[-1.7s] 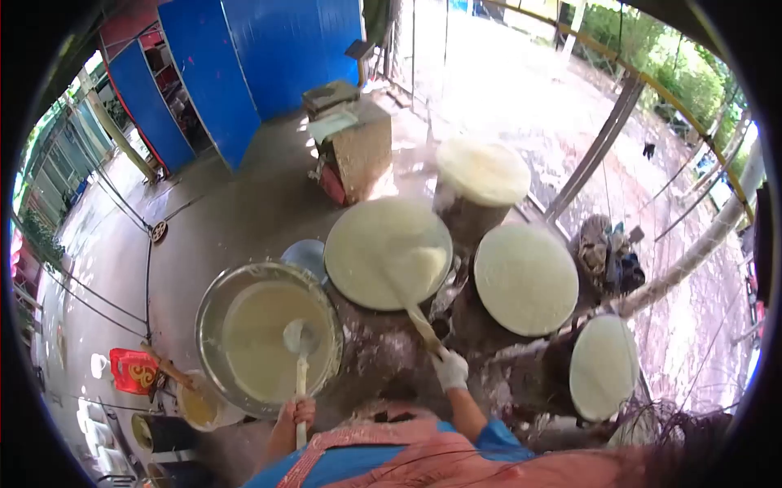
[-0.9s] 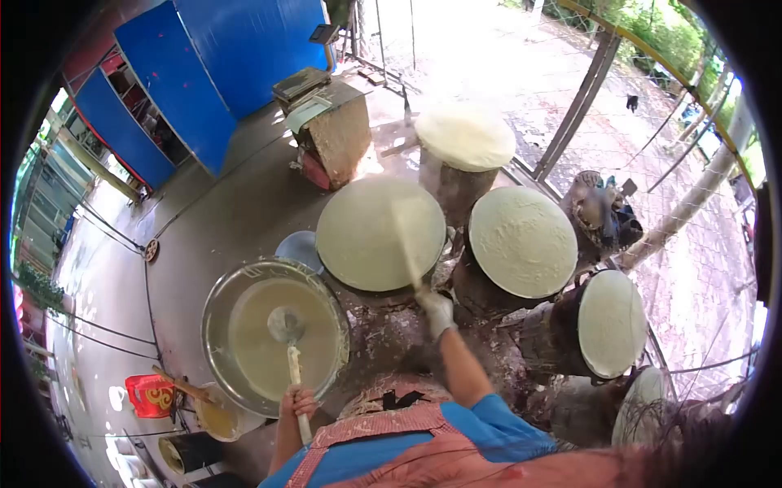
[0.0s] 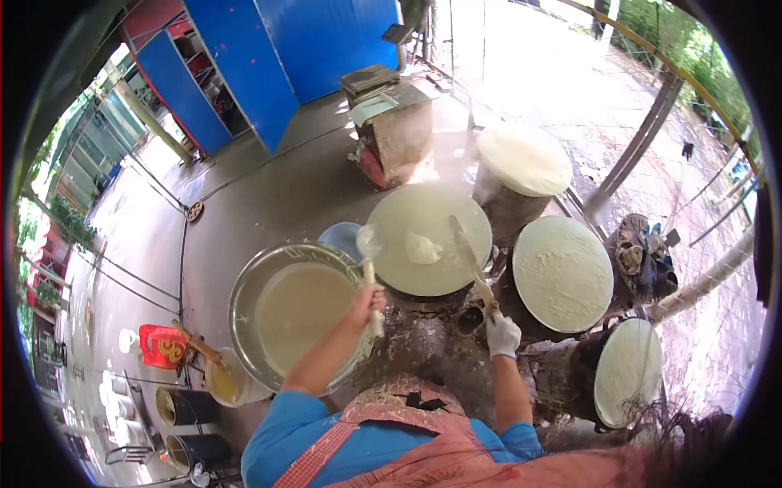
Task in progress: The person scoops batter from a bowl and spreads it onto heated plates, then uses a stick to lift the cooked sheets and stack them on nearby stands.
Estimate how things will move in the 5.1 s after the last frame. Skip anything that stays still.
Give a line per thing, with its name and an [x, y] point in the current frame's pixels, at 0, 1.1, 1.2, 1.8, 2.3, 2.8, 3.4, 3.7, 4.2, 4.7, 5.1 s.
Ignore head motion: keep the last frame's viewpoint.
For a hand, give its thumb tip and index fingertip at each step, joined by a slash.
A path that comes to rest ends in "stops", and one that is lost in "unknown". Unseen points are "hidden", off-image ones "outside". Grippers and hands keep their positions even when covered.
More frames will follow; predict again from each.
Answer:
ladle with pale handle: [369, 268] [425, 369] [421, 369] [382, 352] [396, 357] [498, 415] [509, 413] [505, 404] [492, 411] [426, 381] [410, 351]
long wooden spreading stick: [473, 266] [587, 327] [590, 315] [651, 286] [589, 322] [601, 361] [580, 382] [579, 379] [661, 314] [616, 207] [577, 73]
thin round pancake sheet: [628, 372] [628, 372] [628, 372] [628, 372] [628, 372] [628, 372] [628, 372] [634, 371] [667, 351] [648, 289] [564, 167]
thin round pancake sheet: [562, 273] [562, 273] [562, 273] [587, 235] [561, 274] stops
round iron griddle plate: [562, 277] [562, 277] [562, 277] [581, 241] [560, 275] stops
left hand: [383, 287]/[374, 287] [415, 380]/[424, 378] [410, 382]/[419, 380] [371, 369]/[384, 362] [373, 368]/[373, 373] [478, 422]/[472, 424] [493, 426]/[496, 423] [491, 419]/[496, 412] [477, 429]/[480, 427] [419, 400]/[421, 395] [409, 374]/[405, 366]
right hand: [484, 315]/[489, 316] [528, 354]/[531, 350] [532, 339]/[537, 334] [612, 274]/[617, 269] [534, 316]/[531, 320] [585, 414]/[597, 410] [600, 414]/[611, 403] [602, 410]/[609, 405] [689, 355]/[690, 353] [664, 241]/[666, 239] [596, 106]/[600, 114]

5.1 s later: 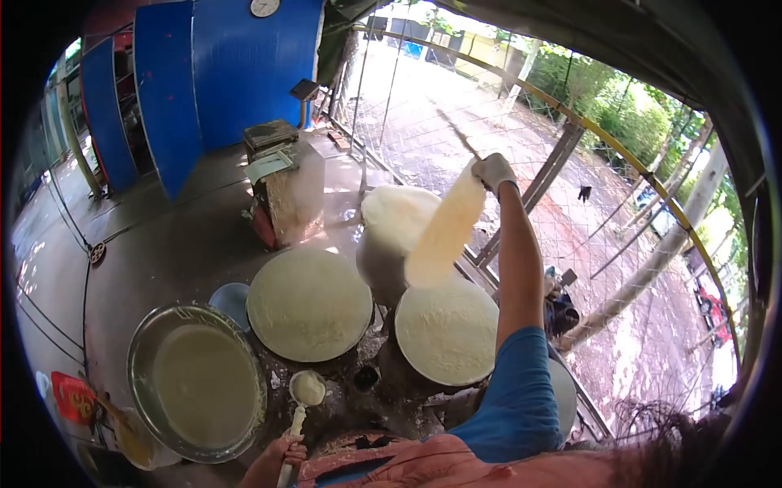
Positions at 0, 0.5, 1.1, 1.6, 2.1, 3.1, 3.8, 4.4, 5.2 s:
ladle with pale handle: [299, 416] [301, 410] [261, 412] [202, 438] [122, 394] [374, 441] [552, 388] [505, 391] [487, 391]
long wooden spreading stick: [461, 137] [472, 208] [341, 265] [227, 413] [212, 412] [412, 473] [570, 454] [567, 414] [567, 420]
thin round pancake sheet: [444, 229] [409, 221] stops
left hand: [302, 438]/[297, 430] [302, 416]/[302, 419] [268, 434]/[271, 423] [211, 437]/[213, 436] [123, 408]/[129, 409] [366, 440]/[372, 445] [540, 395]/[550, 383] [487, 405]/[501, 386] [468, 410]/[477, 389]
right hand: [478, 168]/[482, 176] [448, 235]/[445, 238] [373, 283]/[373, 280] [256, 408]/[263, 400] [233, 432]/[234, 421] outside [556, 475]/[554, 471] [560, 437]/[555, 438] [556, 444]/[553, 441]

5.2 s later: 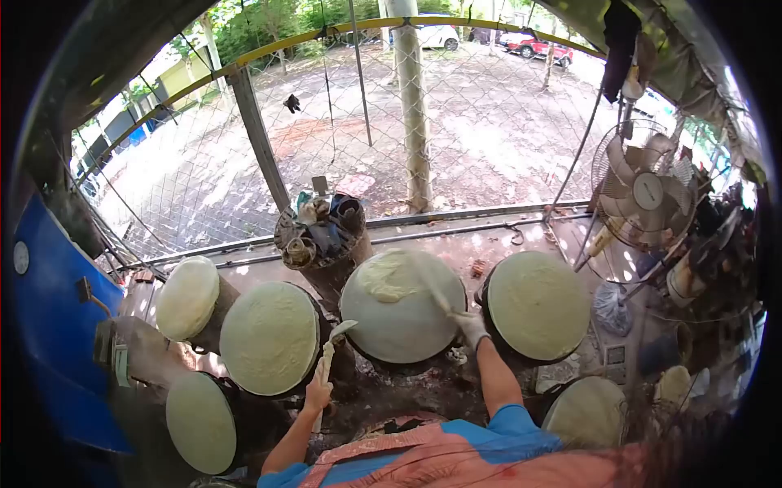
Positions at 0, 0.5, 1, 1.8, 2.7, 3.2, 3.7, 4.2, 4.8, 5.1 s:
ladle with pale handle: [328, 356] [333, 397] [334, 429] [318, 450] [299, 463] [323, 449] [348, 445] [314, 434] [314, 395] [347, 350]
long wooden spreading stick: [435, 290] [401, 313] [402, 313] [434, 342] [397, 383] [448, 331] [447, 275] [420, 339] [447, 324] [452, 346]
left hand: [329, 386]/[319, 362] [349, 425]/[334, 407] [354, 437]/[344, 427] [326, 472]/[315, 459] outside [323, 473]/[330, 463] [339, 448]/[329, 459] [314, 453]/[307, 463] [318, 408]/[311, 418] [366, 366]/[353, 360]
right hand: [451, 318]/[449, 316] [446, 325]/[442, 321] [451, 315]/[446, 312] [498, 336]/[491, 336] [414, 402]/[419, 397] [458, 369]/[461, 368] [465, 312]/[467, 313] [431, 369]/[434, 365] [459, 359]/[462, 352] [461, 380]/[468, 377]

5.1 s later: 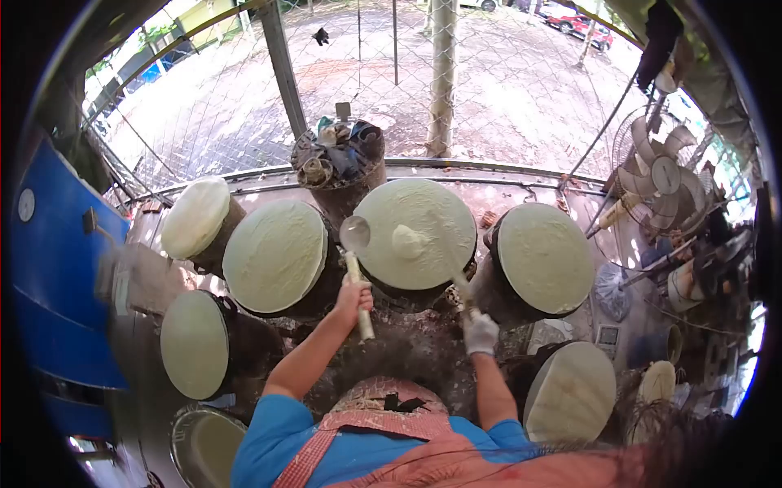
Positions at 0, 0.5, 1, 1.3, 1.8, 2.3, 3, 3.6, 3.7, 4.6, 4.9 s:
ladle with pale handle: [354, 266] [364, 314] [282, 293] [276, 226] [272, 228] [227, 251] [401, 379] [556, 390] [557, 389] [546, 378] [468, 377]
long wooden spreading stick: [458, 278] [405, 286] [351, 264] [313, 237] [304, 242] [303, 237] [537, 361] [556, 435] stops
left hand: [371, 284]/[359, 277] [361, 322]/[369, 319] [286, 292]/[281, 301] [282, 227]/[276, 235] [280, 227]/[276, 235] [226, 258]/[220, 273] [379, 385]/[371, 391] [550, 401]/[547, 398] [552, 403]/[547, 402] [525, 381]/[515, 386] [459, 378]/[449, 380]
right hand: [463, 314]/[470, 313] [442, 342]/[443, 336] [387, 317]/[387, 305] [331, 278]/[335, 271] [312, 269]/[322, 268] [311, 268]/[320, 273] [520, 412]/[532, 414] [512, 468]/[522, 467] [517, 466]/[525, 463] [515, 461]/[515, 464] [527, 459]/[528, 462]

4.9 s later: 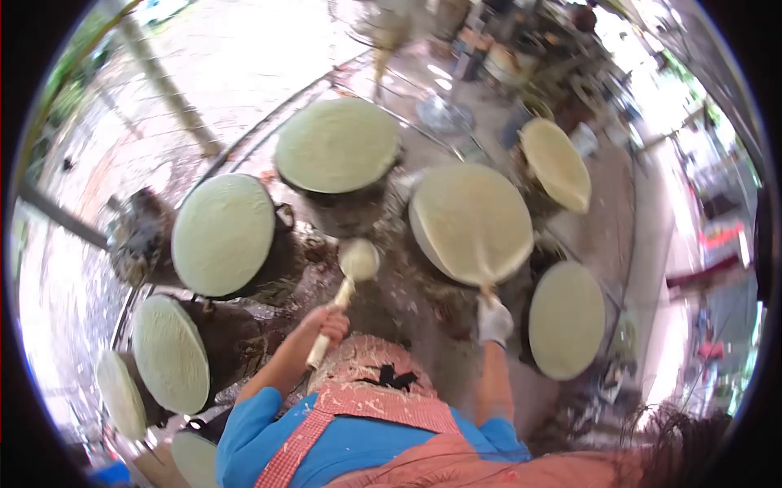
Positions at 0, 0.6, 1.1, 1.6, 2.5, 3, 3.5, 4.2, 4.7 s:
ladle with pale handle: [345, 294] [319, 330] [282, 312] [282, 354] [287, 429] [322, 417] [299, 474] [291, 475] [284, 481]
long wooden spreading stick: [484, 262] [382, 203] [361, 179] [410, 185] [290, 341] [375, 289] [248, 376] [201, 431] [67, 345]
thin round pancake sheet: [171, 354] [171, 354] [171, 354] [171, 354] [171, 354] [171, 354] [171, 354] [166, 360] [116, 333]
left hand: [340, 301]/[332, 311] [320, 336]/[315, 354] [284, 324]/[278, 338] [289, 356]/[288, 373] [294, 435]/[292, 447] [298, 423]/[306, 439] [308, 476]/[318, 486] [301, 478]/[310, 483] [294, 483]/outside
right hand: [482, 299]/[489, 298] [407, 233]/[413, 226] [388, 217]/[395, 213] [406, 196]/[408, 194] [347, 367]/[358, 354] [411, 335]/[421, 317] [292, 374]/[292, 361] [200, 389]/[191, 384] [92, 316]/[93, 306]

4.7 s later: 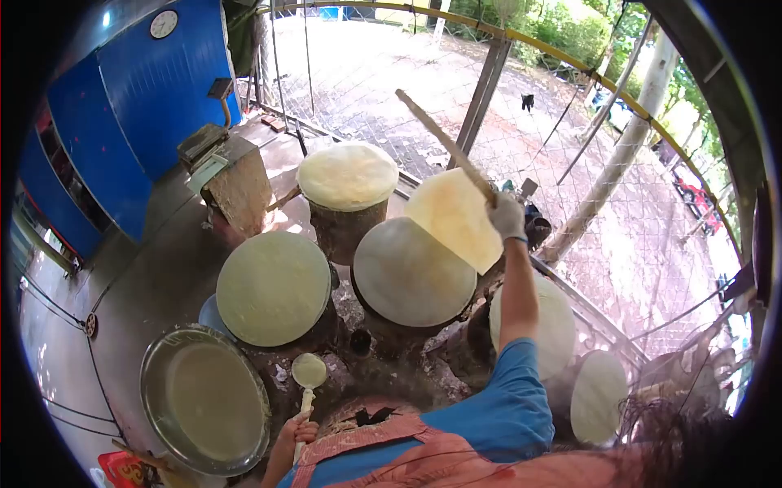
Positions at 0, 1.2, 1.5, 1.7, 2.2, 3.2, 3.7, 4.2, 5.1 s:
ladle with pale handle: [305, 400] [290, 392] [292, 402] [281, 406] [222, 432] [86, 406] [213, 389] [394, 271] [351, 288]
long wooden spreading stick: [448, 146] [403, 129] [408, 148] [386, 147] [230, 380] [137, 372] [280, 386] [477, 304] [444, 268]
thin round pancake sheet: [455, 217] [340, 164] [346, 178] stops
left hand: [304, 411]/[298, 424] [296, 398]/[299, 395] [296, 418]/[300, 408] [285, 421]/[288, 408] [235, 445]/[233, 439] [107, 430]/[111, 438] [217, 398]/[230, 407] [401, 287]/[393, 274] [341, 313]/[342, 289]
right hand: [489, 202]/[495, 202] [383, 159]/[383, 163] [389, 181]/[396, 186] [380, 179]/[392, 180] [258, 368]/[262, 361] [199, 407]/[202, 400] [339, 414]/[342, 409] [489, 363]/[496, 351] [452, 292]/[455, 294]

